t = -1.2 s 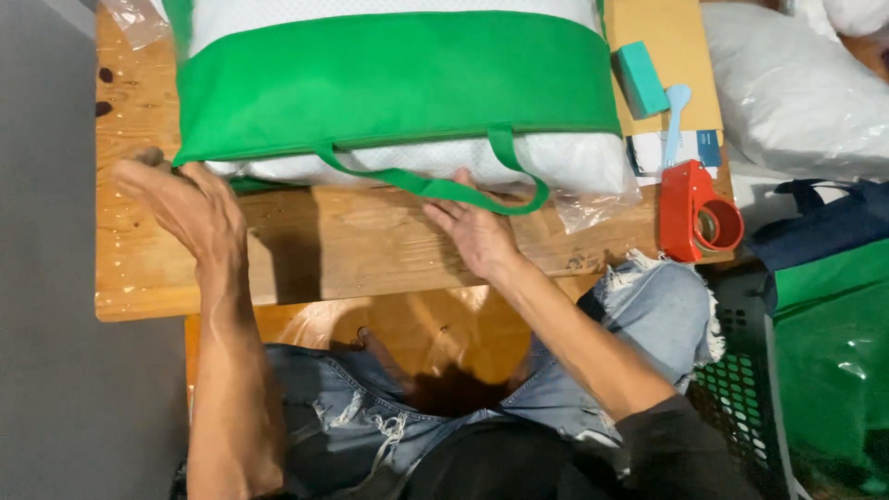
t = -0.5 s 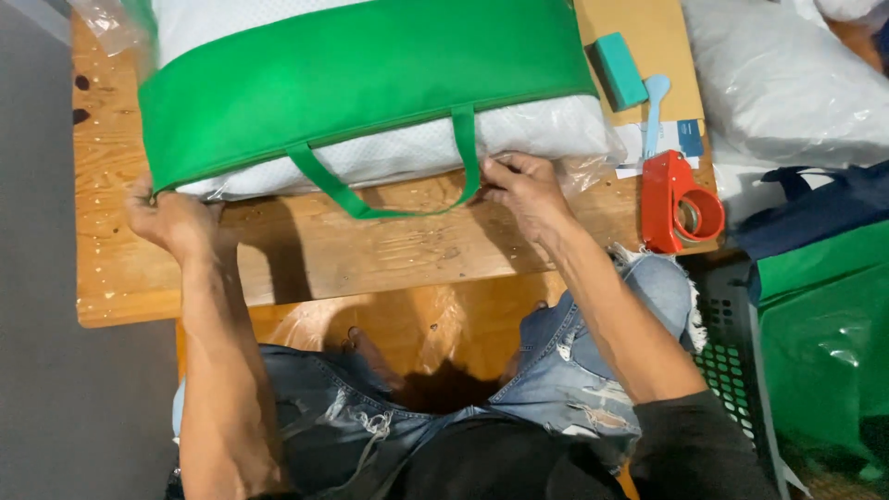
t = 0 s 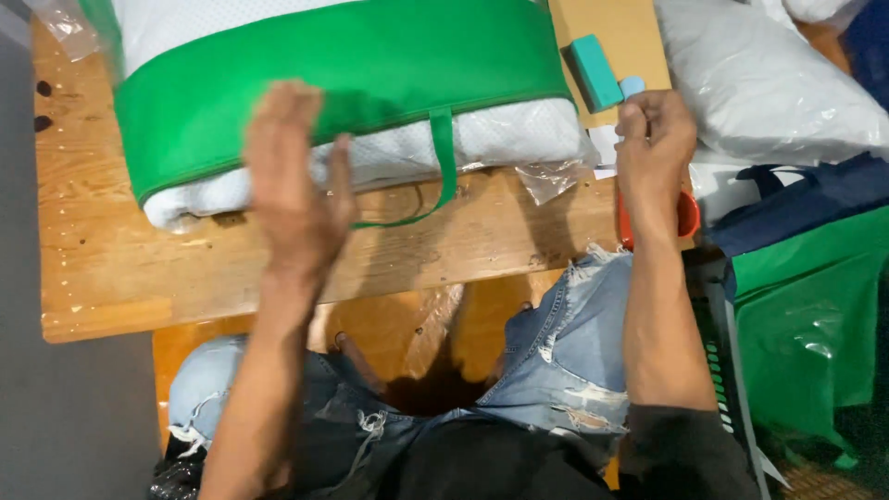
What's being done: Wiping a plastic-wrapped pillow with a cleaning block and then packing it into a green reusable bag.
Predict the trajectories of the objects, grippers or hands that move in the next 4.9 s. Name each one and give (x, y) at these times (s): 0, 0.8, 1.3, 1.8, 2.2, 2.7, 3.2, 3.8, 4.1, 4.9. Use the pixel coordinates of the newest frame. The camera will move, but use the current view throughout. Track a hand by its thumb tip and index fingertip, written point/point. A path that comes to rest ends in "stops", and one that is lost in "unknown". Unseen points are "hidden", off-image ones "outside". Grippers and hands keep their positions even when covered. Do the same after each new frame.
green reusable bag: (340, 83) (342, 80) (357, 85) (357, 85) (356, 85) (356, 84) (355, 87) (360, 81) stops
left hand: (337, 136)/(314, 103) (531, 145)/(543, 135) (452, 224)/(456, 215) (170, 162)/(101, 156) (177, 222)/(187, 212) (198, 209)/(184, 212) (196, 221)/(179, 228) (170, 194)/(154, 193) (168, 193)/(169, 191) (235, 200)/(203, 207)
right hand: (624, 113)/(620, 107) (567, 168)/(563, 168) (570, 183)/(585, 123) (323, 231)/(326, 203) (220, 206)/(174, 182) (194, 201)/(167, 184) (191, 199)/(180, 195) (191, 187)/(166, 165) (166, 214)/(150, 179) (323, 248)/(303, 214)

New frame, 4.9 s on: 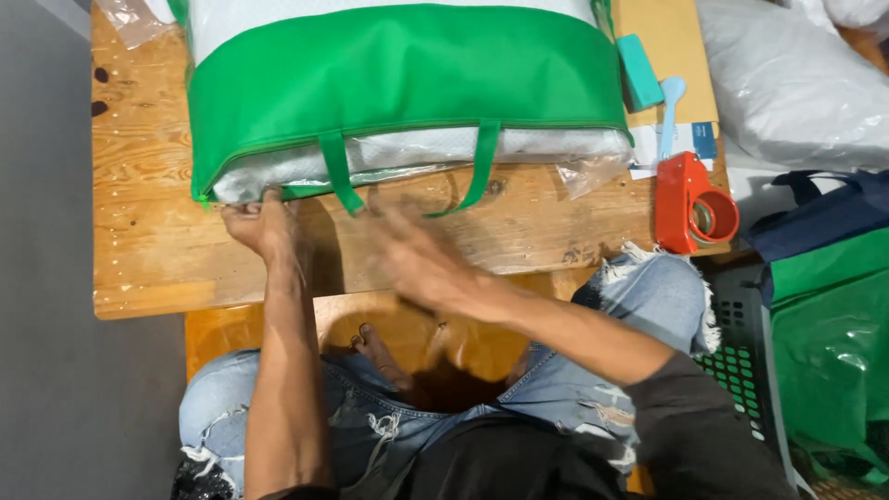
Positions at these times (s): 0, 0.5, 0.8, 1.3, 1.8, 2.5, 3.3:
green reusable bag: (406, 72) (406, 61) (401, 45) (414, 66) (413, 79) (406, 104) (412, 129)
plastic-wrapped white pillow: (403, 47) (405, 32) (400, 25) (411, 34) (408, 42) (399, 50) (410, 63)
left hand: (279, 188)/(248, 194) (350, 186)/(346, 182) (337, 179)/(325, 179) (392, 179)/(390, 187) (395, 217)/(415, 233) (387, 273)/(394, 281) (404, 286)/(411, 283)
right hand: (372, 236)/(357, 202) (440, 147)/(440, 151) (433, 106)/(423, 114) (419, 155)/(424, 149) (347, 179)/(326, 81) (395, 187)/(370, 117) (479, 217)/(474, 242)

